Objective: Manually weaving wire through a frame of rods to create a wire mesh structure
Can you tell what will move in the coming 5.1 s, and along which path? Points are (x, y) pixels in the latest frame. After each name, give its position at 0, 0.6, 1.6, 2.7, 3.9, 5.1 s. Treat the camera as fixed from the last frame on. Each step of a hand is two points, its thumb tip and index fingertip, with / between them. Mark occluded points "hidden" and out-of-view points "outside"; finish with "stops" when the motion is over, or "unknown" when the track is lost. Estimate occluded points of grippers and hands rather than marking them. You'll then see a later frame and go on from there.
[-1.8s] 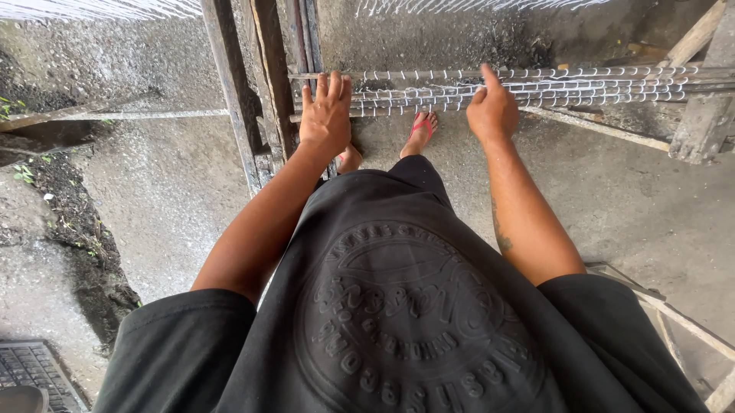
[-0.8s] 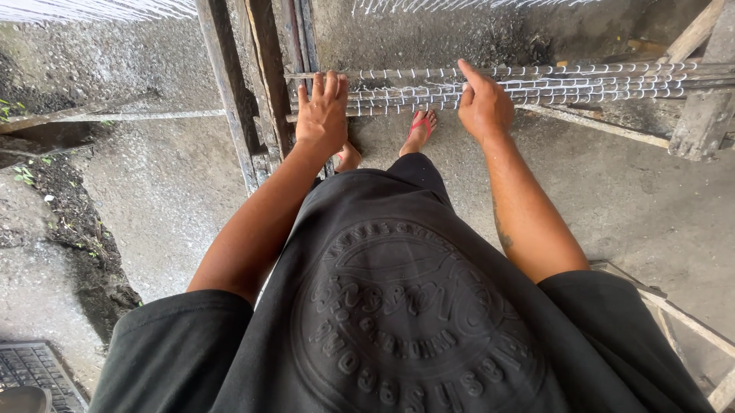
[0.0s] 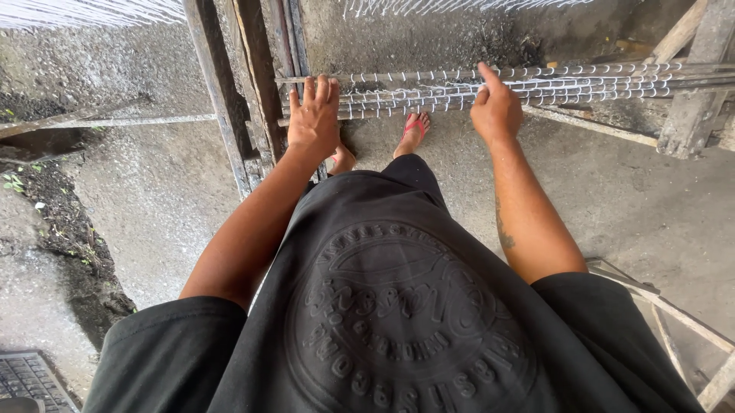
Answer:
thin rod with white wire loops: (500, 72) (500, 73) (508, 73) (517, 75) (513, 77) (507, 76)
right hand: (485, 91)/(484, 63) (470, 92)/(464, 65) (524, 89)/(530, 61) (552, 87)/(550, 61) (581, 89)/(580, 61) (612, 89)/(618, 62)

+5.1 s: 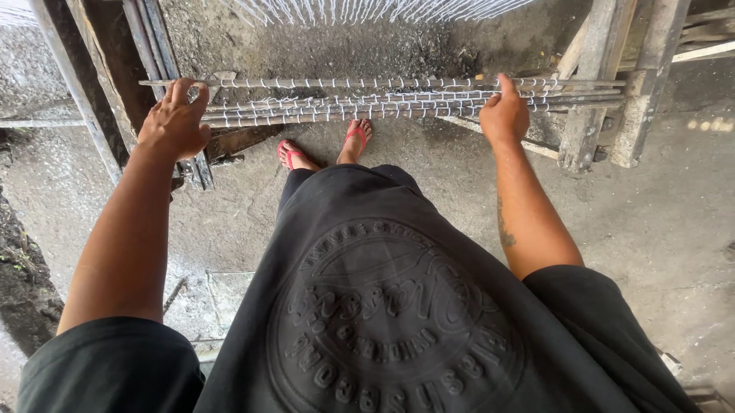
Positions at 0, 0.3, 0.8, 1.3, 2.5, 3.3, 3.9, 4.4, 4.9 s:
thin rod with white wire loops: (384, 83) (383, 81) (383, 83) (379, 83) (375, 84) (374, 85) (382, 96) (417, 96) (417, 96)
thin rod with white wire loops: hidden hidden hidden hidden hidden outside outside outside (403, 22)
left hand: (204, 128)/(208, 87) (204, 129)/(208, 88) (206, 131)/(211, 91) (207, 130)/(209, 87) (206, 130)/(210, 88) (207, 130)/(208, 87) (202, 132)/(205, 101) (154, 36)/outside (161, 42)/(169, 28)
right hand: (497, 99)/(502, 72) (490, 97)/(489, 69) (488, 98)/(485, 71) (516, 100)/(523, 72) (542, 103)/(550, 71) (563, 100)/(562, 69) (557, 110)/(551, 85) (519, 177)/(526, 167) (423, 149)/(423, 135)

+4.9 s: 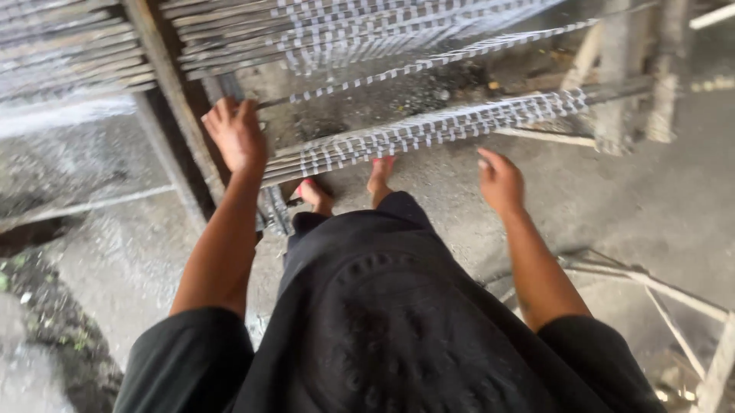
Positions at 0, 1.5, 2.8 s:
thin rod with white wire loops: (446, 59) (429, 103) (426, 103)
left hand: (252, 117)/(258, 105) (294, 156)/(305, 126) (274, 157)/(283, 134)
right hand: (485, 165)/(482, 151) (322, 148)/(312, 120) (332, 142)/(321, 119)

